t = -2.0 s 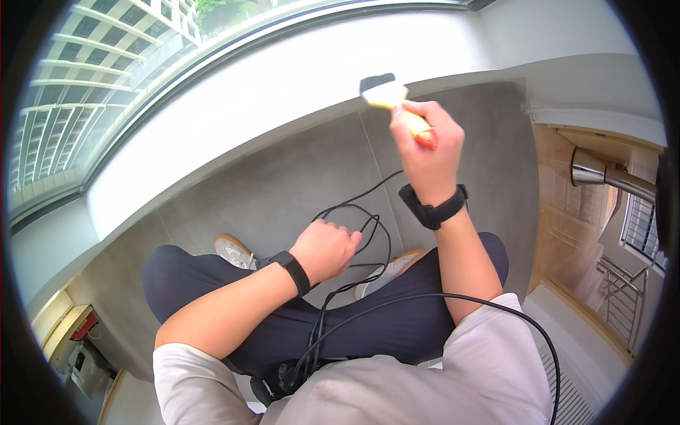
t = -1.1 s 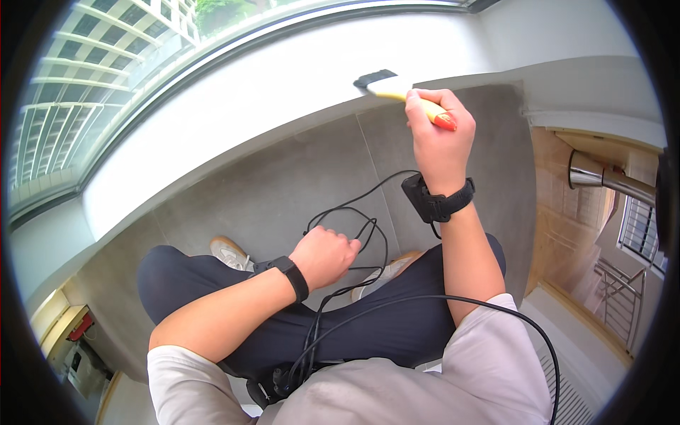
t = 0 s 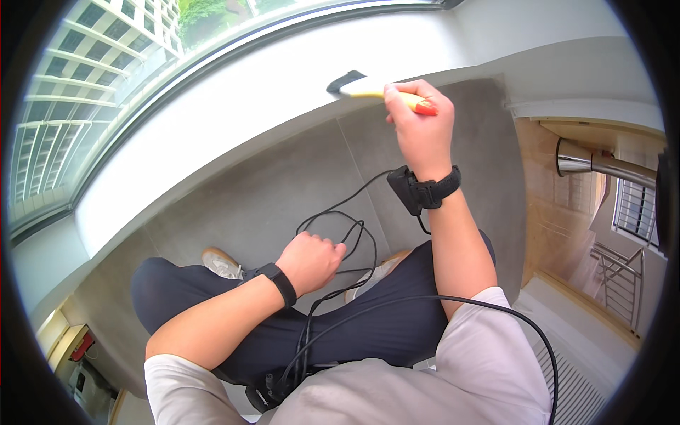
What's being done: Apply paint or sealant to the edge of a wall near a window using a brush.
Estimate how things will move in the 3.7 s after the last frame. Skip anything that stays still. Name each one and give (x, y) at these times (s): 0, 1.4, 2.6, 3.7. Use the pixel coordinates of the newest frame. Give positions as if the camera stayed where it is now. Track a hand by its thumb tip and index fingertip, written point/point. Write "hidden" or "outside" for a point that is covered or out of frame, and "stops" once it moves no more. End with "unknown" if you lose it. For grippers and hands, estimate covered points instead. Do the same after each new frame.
yellow-handled paintbrush: (379, 91) (361, 92) (385, 87) (339, 117)
right hand: (381, 98)/(383, 100) (371, 91)/(376, 93) (393, 79)/(399, 88) (340, 121)/(351, 121)

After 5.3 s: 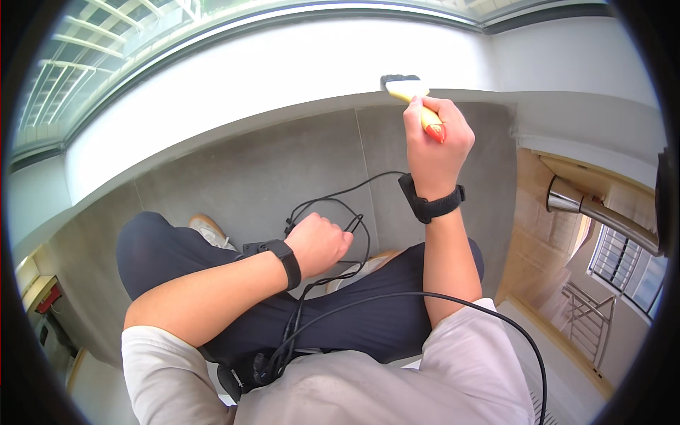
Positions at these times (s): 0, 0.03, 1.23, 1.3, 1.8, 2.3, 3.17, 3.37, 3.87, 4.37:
yellow-handled paintbrush: (412, 101) (407, 101) (472, 97) (453, 83) (397, 65) (331, 51) (492, 54) (499, 70) (520, 92) (519, 116)
left hand: (329, 254)/(329, 242) (329, 254)/(329, 242) (335, 248)/(333, 239) (335, 249)/(333, 240) (331, 253)/(329, 242) (329, 253)/(328, 241) (326, 248)/(322, 237) stops
right hand: (410, 103)/(418, 108) (404, 105)/(412, 109) (472, 94)/(471, 92) (456, 87)/(456, 83) (410, 69)/(408, 68) (353, 53)/(350, 53) (500, 53)/(496, 53) (506, 69)/(503, 70) (529, 94)/(523, 92) (528, 114)/(524, 116)

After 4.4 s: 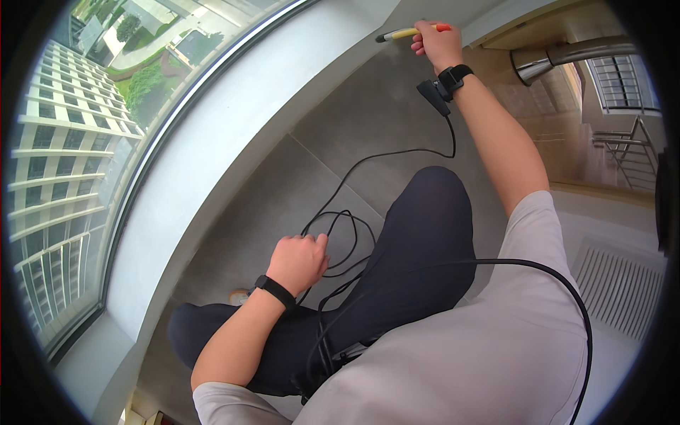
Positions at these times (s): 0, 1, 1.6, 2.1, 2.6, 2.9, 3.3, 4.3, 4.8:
yellow-handled paintbrush: (410, 32) (380, 22) (303, 64) (385, 31) (415, 33) (343, 2) (412, 45) (372, 11) (398, 27)
right hand: (415, 24)/(415, 28) (387, 15)/(387, 20) (311, 57)/(305, 58) (395, 25)/(391, 27) (420, 28)/(418, 29) outside (417, 37)/(413, 40) (379, 4)/(376, 7) (409, 20)/(407, 23)

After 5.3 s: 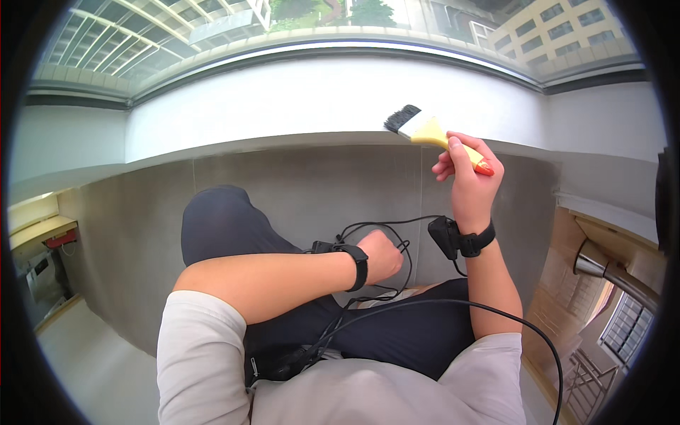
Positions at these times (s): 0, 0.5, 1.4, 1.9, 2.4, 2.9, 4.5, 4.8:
yellow-handled paintbrush: (435, 136) (404, 117) (360, 107) (342, 122) (380, 105) (399, 97) (361, 115) (358, 100)
left hand: (379, 268)/(381, 262) (392, 266)/(389, 264) (403, 267)/(400, 261) (404, 268)/(399, 262) (396, 267)/(392, 264) (392, 269)/(389, 267) (400, 270)/(395, 264) (401, 270)/(396, 264)
right hand: (453, 138)/(445, 133) (428, 131)/(419, 117) (380, 124)/(377, 110) (356, 139)/(357, 126) (385, 120)/(393, 114) (400, 107)/(409, 105) (387, 111)/(380, 108) (384, 107)/(376, 101)

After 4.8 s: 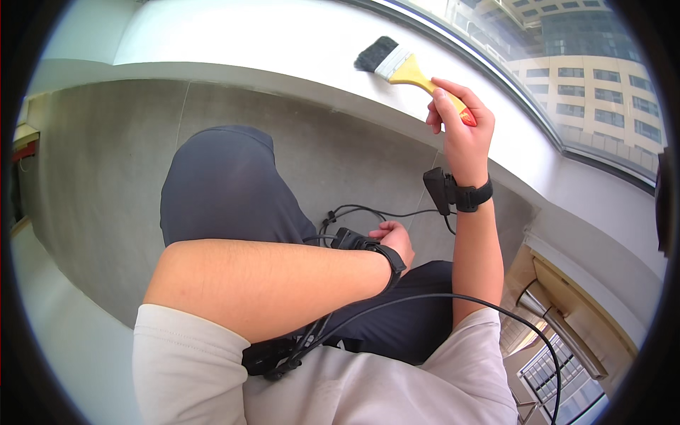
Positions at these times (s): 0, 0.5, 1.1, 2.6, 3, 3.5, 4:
yellow-handled paintbrush: (412, 75) (402, 84) (411, 66) (404, 72) (409, 68) (411, 79) (409, 99)
right hand: (438, 94)/(430, 84) (432, 95)/(422, 89) (432, 86)/(423, 79) (429, 89)/(419, 79) (445, 82)/(433, 73) (442, 90)/(430, 83) (449, 95)/(438, 88)

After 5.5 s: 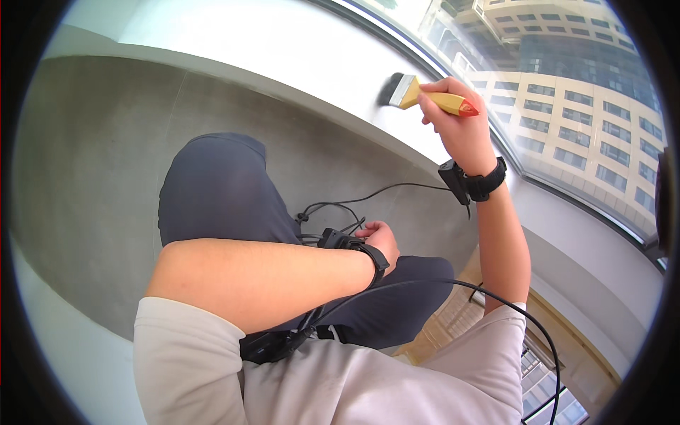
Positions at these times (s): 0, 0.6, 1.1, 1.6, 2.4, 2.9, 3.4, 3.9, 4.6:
yellow-handled paintbrush: (424, 97) (377, 82) (453, 158) (392, 134) (436, 147) (438, 171) (313, 146) (393, 168) (280, 126)
left hand: (362, 258)/(360, 250) (358, 260)/(357, 251) (358, 259)/(353, 252) (348, 258)/(345, 252) (340, 259)/(340, 254) (339, 259)/(336, 255) (331, 254)/(330, 248) (338, 257)/(338, 248) (317, 255)/(313, 248)
right hand: (422, 98)/(423, 93) (376, 86)/(371, 81) (454, 156)/(453, 156) (391, 137)/(399, 139) (426, 140)/(430, 143) (435, 170)/(436, 169) (315, 151)/(314, 143) (395, 172)/(394, 167) (280, 132)/(277, 124)

